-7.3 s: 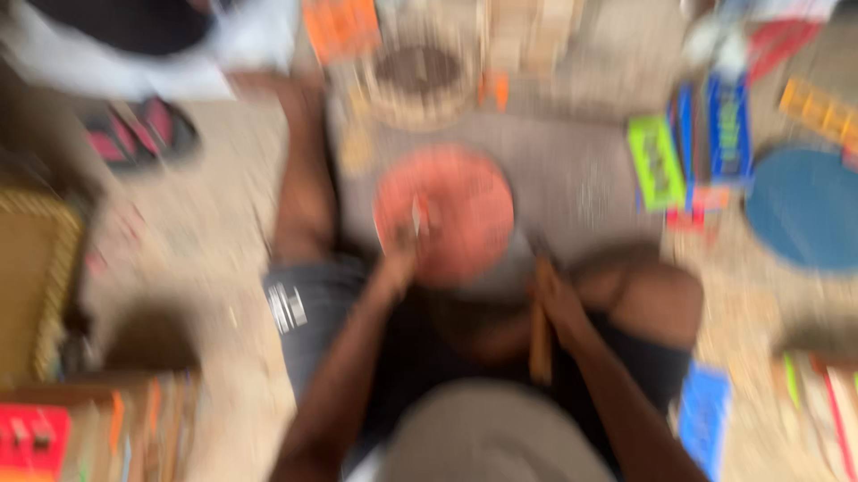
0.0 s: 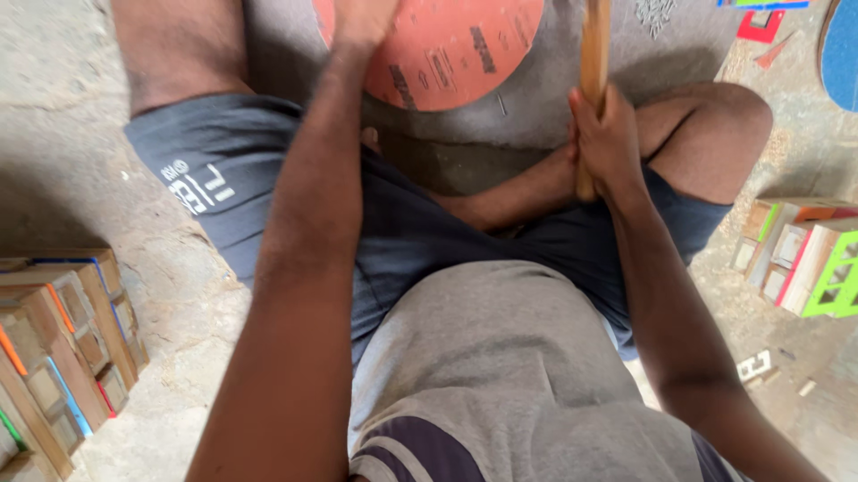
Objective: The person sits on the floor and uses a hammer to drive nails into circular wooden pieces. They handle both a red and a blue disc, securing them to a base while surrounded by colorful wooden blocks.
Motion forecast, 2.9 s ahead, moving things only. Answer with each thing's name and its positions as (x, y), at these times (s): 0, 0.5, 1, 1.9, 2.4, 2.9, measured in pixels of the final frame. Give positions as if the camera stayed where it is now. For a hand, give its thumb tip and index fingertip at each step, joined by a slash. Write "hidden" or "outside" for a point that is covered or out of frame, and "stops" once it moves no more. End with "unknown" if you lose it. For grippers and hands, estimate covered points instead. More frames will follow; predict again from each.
wooden-handled hammer: (594, 74) (556, 104) (567, 78) stops
red-backed blue sanding disc: (432, 20) outside outside outside outside outside
right hand: (570, 87)/(577, 101) (542, 59)/(581, 19) (506, 53)/(493, 35) (485, 56)/(452, 28) (485, 53)/(461, 34) (486, 59)/(466, 35)

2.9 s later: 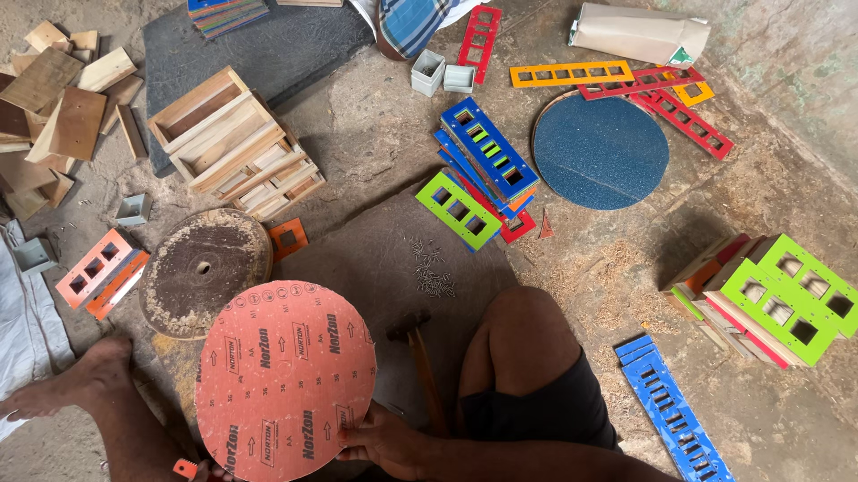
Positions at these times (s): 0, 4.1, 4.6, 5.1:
wooden-handled hammer: (422, 368) (387, 392) (332, 429) (438, 385)
red-backed blue sanding disc: (286, 382) outside stops
right hand: (338, 429)/(333, 409) (393, 421)/(404, 413) (312, 453)/(315, 431) (426, 409)/(441, 389)

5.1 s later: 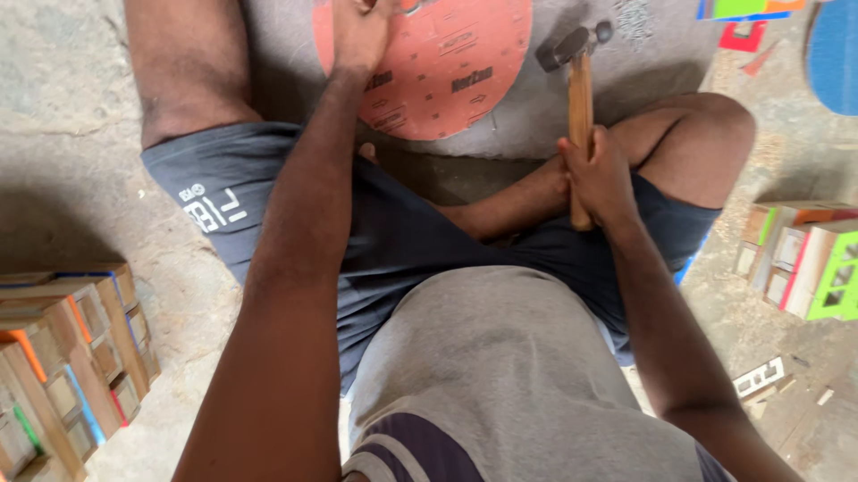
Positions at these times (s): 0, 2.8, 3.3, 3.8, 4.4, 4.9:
wooden-handled hammer: (579, 118) (583, 50) (546, 50) (563, 174) (523, 185) (523, 185)
red-backed blue sanding disc: (424, 40) (424, 40) (424, 40) (424, 40) (457, 1) outside
small orange-handled blade: hidden hidden hidden outside (135, 183) hidden
right hand: (557, 130)/(581, 124) (553, 70)/(556, 52) (532, 71)/(542, 62) (555, 168)/(578, 174) (489, 65)/(482, 48) outside

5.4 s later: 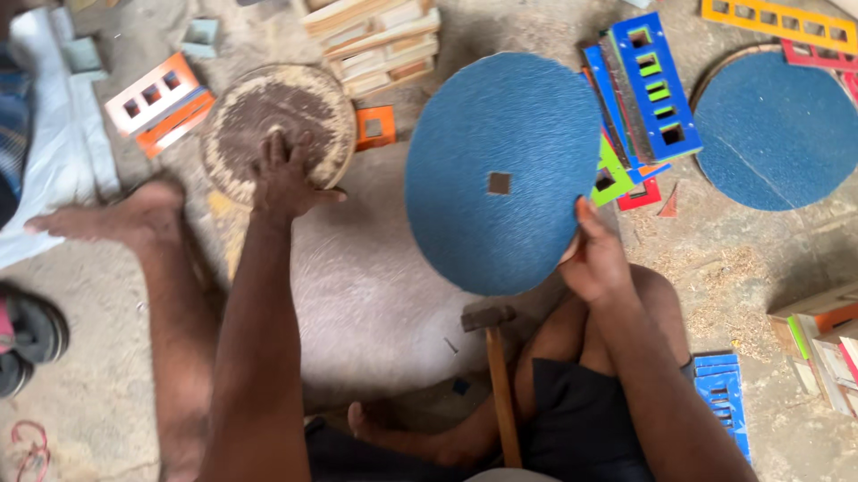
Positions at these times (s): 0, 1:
red-backed blue sanding disc: (503, 174) (518, 197)
worn round wooden disc: (279, 134) (324, 289)
left hand: (342, 204)/(303, 133) (299, 362)/(300, 370)
right hand: (585, 204)/(567, 194) (594, 220)/(585, 211)

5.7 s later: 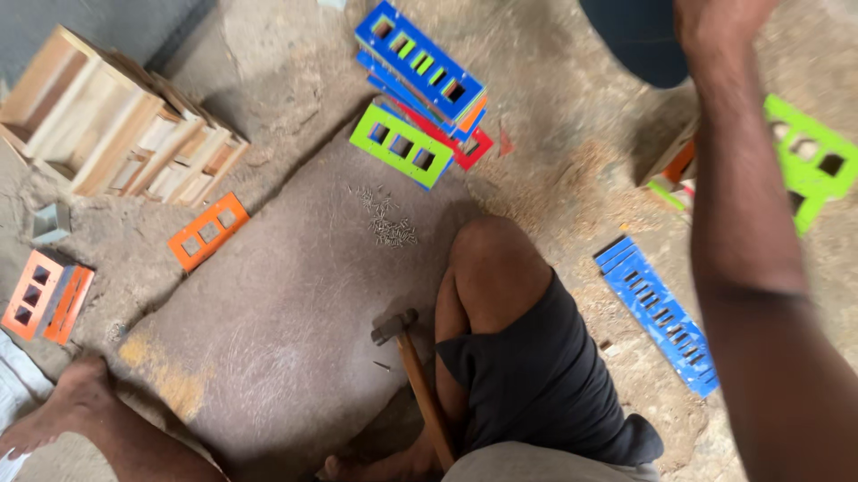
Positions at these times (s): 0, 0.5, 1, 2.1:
red-backed blue sanding disc: (641, 29) (226, 300) (309, 436) hidden
worn round wooden disc: hidden (242, 275) (245, 375) (261, 379)
left hand: (56, 358)/(15, 369) (189, 462)/(251, 389) (224, 423)/(207, 405) (246, 414)/(227, 421)
right hand: outside (361, 267)/(347, 252) (346, 391)/(322, 391) (275, 373)/(257, 336)

